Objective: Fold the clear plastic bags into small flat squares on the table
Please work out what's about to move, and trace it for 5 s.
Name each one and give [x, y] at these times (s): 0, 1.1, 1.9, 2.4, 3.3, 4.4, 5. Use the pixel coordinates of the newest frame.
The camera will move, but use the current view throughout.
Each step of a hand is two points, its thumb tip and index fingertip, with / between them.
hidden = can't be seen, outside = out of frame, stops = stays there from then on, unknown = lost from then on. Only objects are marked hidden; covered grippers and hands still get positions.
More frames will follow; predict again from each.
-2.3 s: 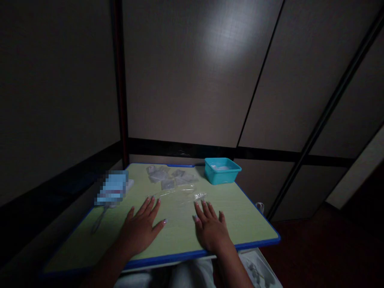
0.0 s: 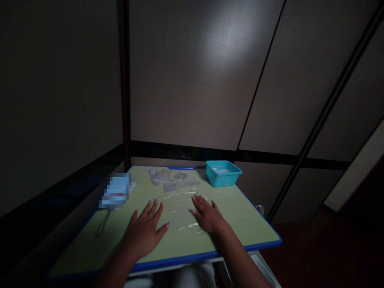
right hand: [194, 210]/[193, 197] [168, 226]/[168, 209] [184, 214]/[188, 199] [189, 218]/[190, 204] [187, 209]/[192, 195] [201, 217]/[207, 202] [198, 220]/[206, 203]

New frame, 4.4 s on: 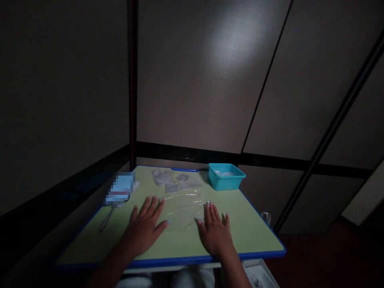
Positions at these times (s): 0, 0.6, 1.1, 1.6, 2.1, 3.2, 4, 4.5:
clear plastic bag: [182, 210] [187, 210] [185, 209] [182, 210] [182, 210] [179, 211] [180, 209] [173, 214]
left hand: [165, 222]/[164, 201] [195, 215]/[197, 202] [177, 206]/[178, 192] [149, 253]/[160, 240] [183, 253]/[191, 232] [187, 237]/[192, 222] [188, 242]/[194, 220] [172, 189]/[172, 192]
right hand: [200, 220]/[208, 204] [197, 222]/[206, 205] [198, 224]/[205, 205] [211, 257]/[203, 242] [213, 250]/[203, 240] [189, 203]/[189, 209] unknown

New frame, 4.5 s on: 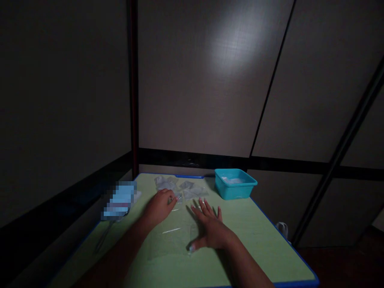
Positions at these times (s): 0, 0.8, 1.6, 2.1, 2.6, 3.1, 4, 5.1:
left hand: [176, 200]/[175, 203] [174, 210]/[169, 204] [167, 188]/[170, 200] [167, 187]/[171, 201] [167, 187]/[175, 201] [161, 186]/[163, 198] [164, 208]/[161, 196] [181, 223]/[188, 212]
right hand: [193, 249]/[193, 206] [186, 197]/[187, 192] [184, 200]/[186, 203] [186, 192]/[187, 215] [184, 190]/[182, 208] [183, 193]/[181, 205] [172, 225]/[176, 205] [192, 230]/[191, 194]

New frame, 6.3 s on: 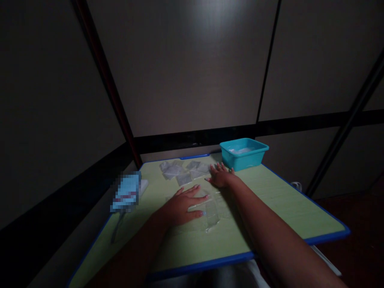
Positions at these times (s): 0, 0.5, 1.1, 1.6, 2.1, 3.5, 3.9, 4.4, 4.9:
right hand: [206, 179]/[210, 165] [204, 183]/[208, 167] [213, 175]/[213, 165] [209, 176]/[213, 165] [211, 174]/[211, 162] [211, 212]/[210, 192] [217, 222]/[217, 202] [230, 217]/[234, 197] [205, 243]/[199, 216]

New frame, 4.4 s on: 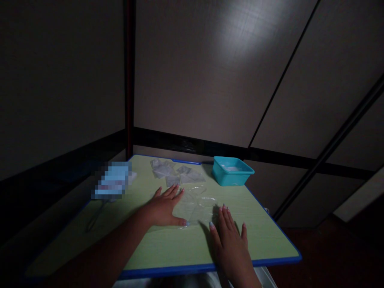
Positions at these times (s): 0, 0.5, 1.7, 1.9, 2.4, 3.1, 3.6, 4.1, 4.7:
clear plastic bag: [187, 207] [188, 208] [187, 208] [188, 208] [182, 208] [180, 208] [183, 208] [180, 209] [175, 208]
left hand: [185, 225]/[185, 190] [184, 227]/[185, 190] [181, 232]/[185, 190] [180, 233]/[185, 190] [181, 195]/[183, 177] [177, 200]/[177, 181] [176, 188]/[178, 187] [162, 191]/[166, 197] [147, 197]/[152, 192]
right hand: [211, 227]/[217, 209] [186, 247]/[185, 220] [204, 233]/[208, 214] [210, 232]/[215, 214] [211, 233]/[216, 213] [196, 254]/[188, 233] [192, 249]/[185, 233] [195, 223]/[194, 231] [187, 189]/[190, 200]

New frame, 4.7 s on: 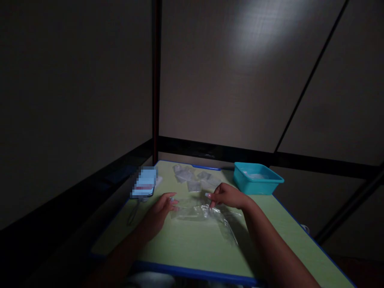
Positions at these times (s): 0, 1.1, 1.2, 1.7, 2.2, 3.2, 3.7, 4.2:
clear plastic bag: [198, 213] [196, 209] [195, 208] [193, 204] [192, 204] [196, 204] stops
left hand: [173, 200]/[176, 195] [177, 204]/[178, 199] [177, 201]/[178, 198] [172, 195]/[175, 191] [175, 195]/[173, 191] [180, 209]/[181, 196] [179, 206]/[181, 196] [178, 206]/[181, 196]
right hand: [209, 195]/[212, 206] [208, 206]/[207, 205] [209, 204]/[208, 205] [208, 201]/[207, 203] [206, 198]/[207, 200] [207, 198]/[209, 202] stops

